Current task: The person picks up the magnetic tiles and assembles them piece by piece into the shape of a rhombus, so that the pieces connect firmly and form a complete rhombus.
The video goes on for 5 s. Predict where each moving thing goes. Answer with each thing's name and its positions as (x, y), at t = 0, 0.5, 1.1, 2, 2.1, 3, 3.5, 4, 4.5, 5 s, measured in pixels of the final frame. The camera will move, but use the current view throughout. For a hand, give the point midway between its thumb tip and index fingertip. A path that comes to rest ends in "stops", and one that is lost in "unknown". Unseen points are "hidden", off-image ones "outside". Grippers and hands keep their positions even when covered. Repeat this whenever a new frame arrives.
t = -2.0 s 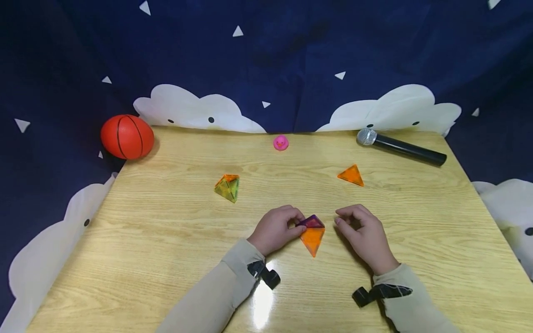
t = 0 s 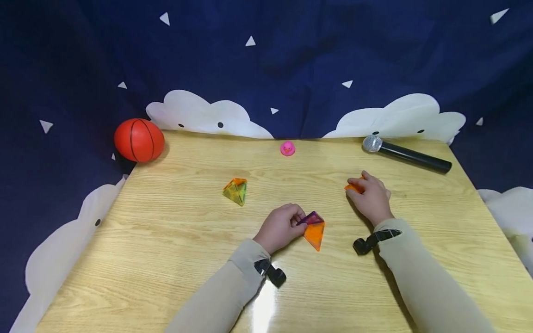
orange triangular magnetic tile: (354, 187) (355, 193) (355, 194) (351, 208) (350, 209) (340, 229) (338, 230) (335, 230) (331, 226) (333, 220)
right hand: (350, 185) (352, 188) (352, 191) (352, 204) (352, 207) (341, 228) (338, 229) (335, 230) (333, 228) (337, 224)

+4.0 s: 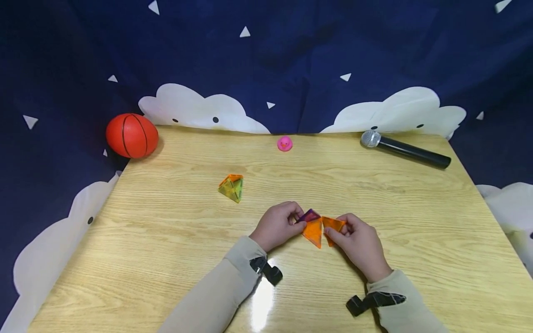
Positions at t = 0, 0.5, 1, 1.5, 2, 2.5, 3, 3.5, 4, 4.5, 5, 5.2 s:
purple triangular magnetic tile: (310, 216) (309, 215) (309, 213) (313, 205) (317, 199) (317, 200) (318, 203) (321, 199) (324, 197) stops
orange triangular magnetic tile: (313, 231) (315, 229) (318, 224) (321, 214) (323, 207) (322, 209) (320, 212) (320, 208) (323, 206) stops
orange triangular magnetic tile: (332, 228) (328, 223) (330, 217) (331, 204) (331, 198) (330, 199) (330, 209) (332, 206) (335, 204) stops
left hand: (306, 222) (307, 222) (310, 221) (314, 212) (317, 204) (318, 205) (315, 204) (308, 193) (257, 166) (229, 166) (231, 172) (232, 174)
right hand: (332, 227) (330, 225) (334, 222) (334, 208) (334, 201) (331, 203) (325, 207) (327, 206) stops

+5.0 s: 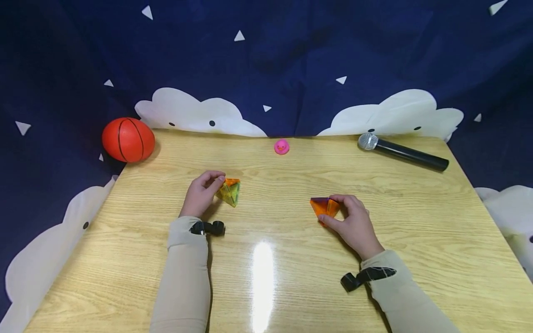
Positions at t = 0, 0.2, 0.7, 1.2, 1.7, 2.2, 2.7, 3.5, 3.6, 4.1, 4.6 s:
yellow, green and orange magnetic tile pyramid: (230, 191) (230, 191) (233, 192) (235, 193) (241, 194) (250, 195) (263, 198) (282, 203) (283, 203) (290, 205) (294, 206)
left hand: (227, 176) (228, 177) (231, 184) (237, 190) (243, 192) (251, 195) (262, 198) (281, 203) (283, 203) (290, 204) (293, 205)

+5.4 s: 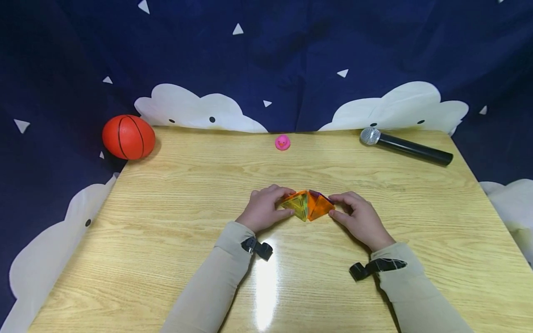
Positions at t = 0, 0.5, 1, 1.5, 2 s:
right hand: (332, 205) (335, 206) (334, 203) (334, 201) (338, 192)

